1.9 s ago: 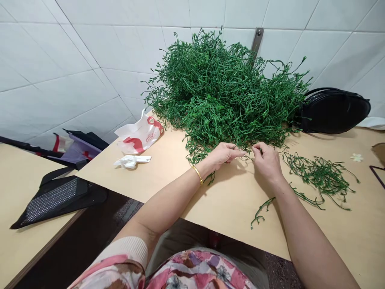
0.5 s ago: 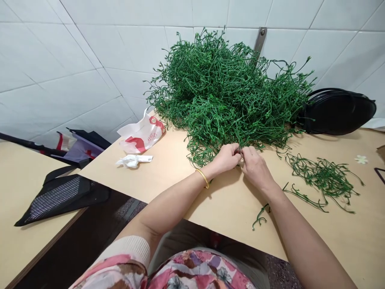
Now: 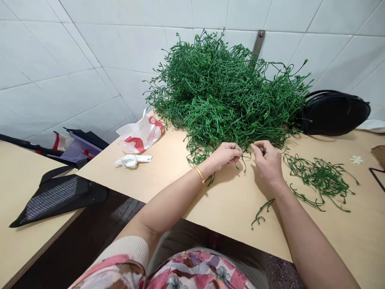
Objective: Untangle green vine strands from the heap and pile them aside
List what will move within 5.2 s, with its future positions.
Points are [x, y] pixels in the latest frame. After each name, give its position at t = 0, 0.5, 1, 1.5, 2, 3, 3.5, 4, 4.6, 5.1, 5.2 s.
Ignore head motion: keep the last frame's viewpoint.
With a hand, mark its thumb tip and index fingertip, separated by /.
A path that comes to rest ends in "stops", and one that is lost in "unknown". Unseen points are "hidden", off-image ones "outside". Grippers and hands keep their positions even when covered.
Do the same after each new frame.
long green vine stem: [265, 206] [265, 206] [265, 206] [265, 206] [265, 206] [269, 203] [256, 181] stops
small green vine sprig: [244, 157] [245, 154] [246, 157] [240, 153] [238, 150] [289, 186] hidden hidden hidden hidden hidden
tangled bunch of green vines: hidden hidden hidden hidden hidden hidden hidden [235, 161] [233, 168] [232, 161] [242, 157]
left hand: [243, 155]/[238, 155] [251, 153]/[243, 155] [248, 150]/[240, 152] [245, 147]/[240, 149] [239, 141]/[236, 142] [247, 158]/[240, 164] [241, 152]/[239, 159] [245, 140]/[249, 139] [246, 150]/[244, 155] [236, 141]/[237, 141] [237, 141]/[238, 141]
right hand: [254, 146]/[252, 148] [247, 147]/[242, 152] [247, 145]/[241, 149] [242, 150]/[241, 159] [240, 151]/[238, 150] [288, 192]/[282, 186] [258, 154]/[255, 156] [275, 137]/[269, 144] [267, 142]/[262, 140] [239, 160]/[240, 162] [252, 151]/[253, 155]

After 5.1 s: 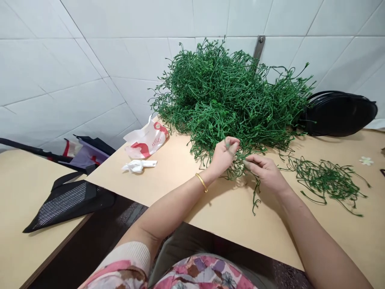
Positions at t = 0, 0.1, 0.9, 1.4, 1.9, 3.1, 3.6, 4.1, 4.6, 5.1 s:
tangled bunch of green vines: [237, 165] [247, 160] [243, 160] [241, 168] [239, 171] [238, 174] [240, 174] [240, 171] [242, 175] [236, 175]
left hand: [240, 144]/[241, 145] [242, 144]/[243, 144] [245, 148]/[242, 153] [249, 158]/[244, 162] [250, 157]/[248, 159] [252, 161]/[247, 164] [256, 159]/[251, 163] [252, 153]/[245, 160] [252, 160]/[247, 163] [251, 158]/[244, 162]
right hand: [244, 163]/[245, 165] [256, 154]/[258, 158] [267, 149]/[265, 153] [263, 153]/[260, 154] [264, 151]/[255, 151] [251, 159]/[247, 161] [258, 150]/[258, 161] [248, 154]/[248, 155] [250, 156]/[254, 157] [251, 158]/[246, 159]

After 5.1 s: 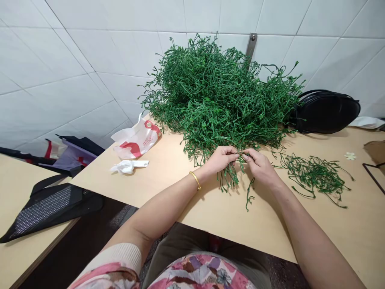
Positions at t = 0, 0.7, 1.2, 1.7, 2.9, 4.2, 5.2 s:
long green vine stem: [251, 181] [251, 181] [251, 181] [251, 181] [256, 205] [254, 208] [254, 208]
tangled bunch of green vines: [230, 173] [222, 171] [225, 170] [226, 172] [224, 174] [235, 173] [217, 164]
thin green vine strand: hidden [246, 157] [246, 153] [248, 153] [251, 156] [250, 150] [285, 146]
left hand: [243, 156]/[237, 160] [244, 155]/[236, 157] [242, 151]/[235, 152] [242, 153]/[236, 156] [246, 158]/[239, 161] [242, 150]/[240, 155] [236, 139]/[228, 143]
right hand: [244, 156]/[240, 157] [254, 155]/[247, 156] [262, 154]/[255, 154] [252, 148]/[252, 153] [243, 155]/[244, 164] [243, 149]/[243, 153] [281, 142]/[278, 144]

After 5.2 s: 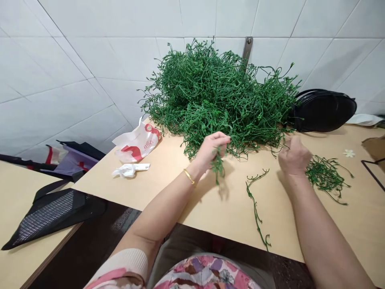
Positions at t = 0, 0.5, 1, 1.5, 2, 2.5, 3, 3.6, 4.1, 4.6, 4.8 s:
long green vine stem: [254, 205] [254, 205] [257, 189] [260, 191] [257, 194] stops
tangled bunch of green vines: [218, 165] [224, 169] [232, 165] [233, 169] [223, 174] [220, 174] [229, 172] [227, 175] [226, 175] [234, 177] [230, 174]
thin green vine strand: [285, 144] [292, 161] hidden hidden hidden hidden hidden hidden hidden hidden hidden
left hand: [236, 140]/[228, 143] [237, 147]/[232, 152] [234, 151]/[231, 149] [239, 150]/[236, 150] [242, 158]/[235, 160] [236, 162]/[232, 164] [235, 159]/[231, 161] [240, 161]/[242, 163] [238, 150]/[230, 153] [238, 153]/[234, 156] [232, 149]/[229, 152]
right hand: [281, 140]/[278, 142] [280, 165]/[285, 152] [249, 173]/[251, 166] [240, 156]/[237, 158] [243, 152]/[240, 158] [240, 161]/[236, 165] [237, 161]/[235, 160] [242, 163]/[236, 160] [240, 160]/[232, 157] [242, 161]/[238, 162] [236, 168]/[233, 171]

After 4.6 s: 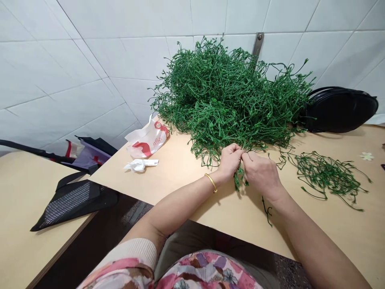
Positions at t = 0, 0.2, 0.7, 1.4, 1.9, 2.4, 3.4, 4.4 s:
thin green vine strand: [248, 158] [249, 156] [252, 152] [255, 157] [248, 158] [249, 155] [244, 154] [297, 163]
left hand: [244, 152]/[240, 155] [238, 148]/[236, 151] [252, 151]/[246, 153] [251, 150]/[244, 152] [247, 148]/[242, 152] [246, 154]/[241, 155] [247, 154]/[244, 156] [250, 154]/[246, 157]
right hand: [248, 160]/[244, 161] [242, 167]/[239, 170] [255, 147]/[252, 151] [247, 154]/[245, 154] [245, 159]/[240, 159] [243, 160]/[240, 160] [244, 158]/[242, 162] [288, 173]/[291, 177]

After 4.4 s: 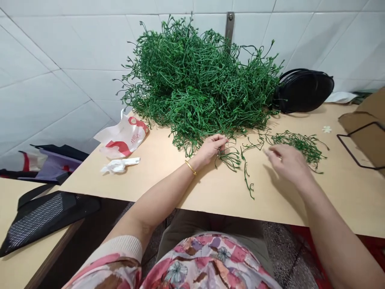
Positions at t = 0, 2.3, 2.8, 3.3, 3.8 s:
left hand: [231, 139]/[227, 142] [235, 147]/[231, 151] [227, 161]/[217, 160] [232, 151]/[221, 151] [226, 153]/[226, 148]
right hand: [265, 152]/[268, 155] [279, 222]/[276, 224] unknown

